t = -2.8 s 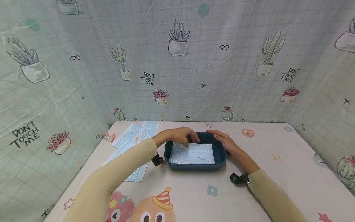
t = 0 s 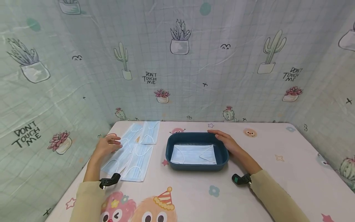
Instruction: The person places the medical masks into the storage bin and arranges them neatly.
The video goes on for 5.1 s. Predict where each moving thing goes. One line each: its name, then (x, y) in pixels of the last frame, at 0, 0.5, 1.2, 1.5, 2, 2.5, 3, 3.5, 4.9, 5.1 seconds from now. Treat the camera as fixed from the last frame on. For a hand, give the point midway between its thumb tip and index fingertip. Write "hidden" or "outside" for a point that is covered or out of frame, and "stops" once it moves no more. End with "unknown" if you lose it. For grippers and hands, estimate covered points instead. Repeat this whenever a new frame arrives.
light blue medical mask: (119, 158) (119, 158) (119, 158) (117, 159) (116, 160) (115, 159) (113, 157) (113, 151) (137, 151) (138, 151)
left hand: (119, 143) (115, 150) (113, 151) (114, 151) (117, 152) (116, 152) (116, 150) (116, 143) (141, 141) (142, 140)

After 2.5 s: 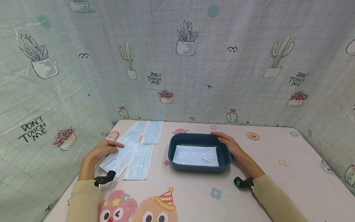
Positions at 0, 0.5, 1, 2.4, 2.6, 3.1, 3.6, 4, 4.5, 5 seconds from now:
light blue medical mask: (119, 157) (117, 155) (117, 149) (141, 149) (143, 149) (148, 149) (152, 150) stops
left hand: (119, 150) (119, 148) (119, 141) (144, 140) (145, 139) (149, 140) (156, 141) stops

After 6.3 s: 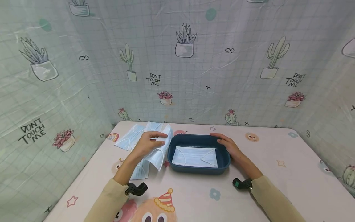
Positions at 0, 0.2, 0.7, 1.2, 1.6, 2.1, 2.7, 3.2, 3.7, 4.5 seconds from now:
light blue medical mask: (159, 150) (160, 149) (171, 140) (194, 146) (197, 153) (195, 156) stops
left hand: (164, 139) (166, 138) (175, 133) (196, 141) (200, 148) (198, 152) (196, 149) (199, 149) (199, 146) (193, 140)

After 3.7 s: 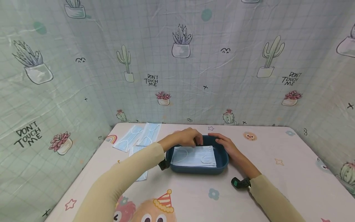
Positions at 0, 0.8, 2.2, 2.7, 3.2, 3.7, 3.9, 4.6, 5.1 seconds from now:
left hand: (197, 146) (191, 141) (143, 135) (130, 134) (120, 138) (122, 143) (122, 144) stops

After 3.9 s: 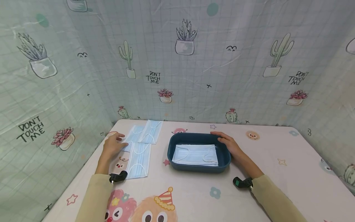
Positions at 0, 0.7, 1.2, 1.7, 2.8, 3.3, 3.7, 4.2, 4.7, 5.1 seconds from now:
light blue medical mask: (133, 138) (130, 140) (129, 141) (128, 140) (134, 137) (144, 138) (145, 135) (149, 129) (163, 126) (184, 130)
light blue medical mask: (139, 160) (139, 160) (139, 160) (139, 160) (139, 160) (149, 163) (148, 164) (152, 167) stops
light blue medical mask: (150, 132) (150, 132) (150, 132) (150, 132) (150, 132) (159, 131) (157, 128) stops
left hand: (124, 141) (123, 141) (124, 142) (122, 141) (128, 136) (137, 138) (137, 135) (141, 129) (155, 127) (174, 129)

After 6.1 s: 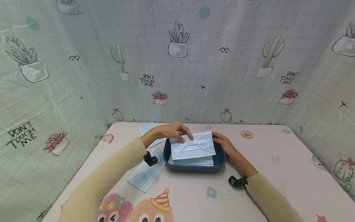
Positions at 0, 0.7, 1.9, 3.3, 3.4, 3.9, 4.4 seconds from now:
light blue medical mask: (192, 146) (191, 154) stops
left hand: (187, 141) (187, 148) (184, 134) (146, 139) (145, 140) (141, 148) (142, 156)

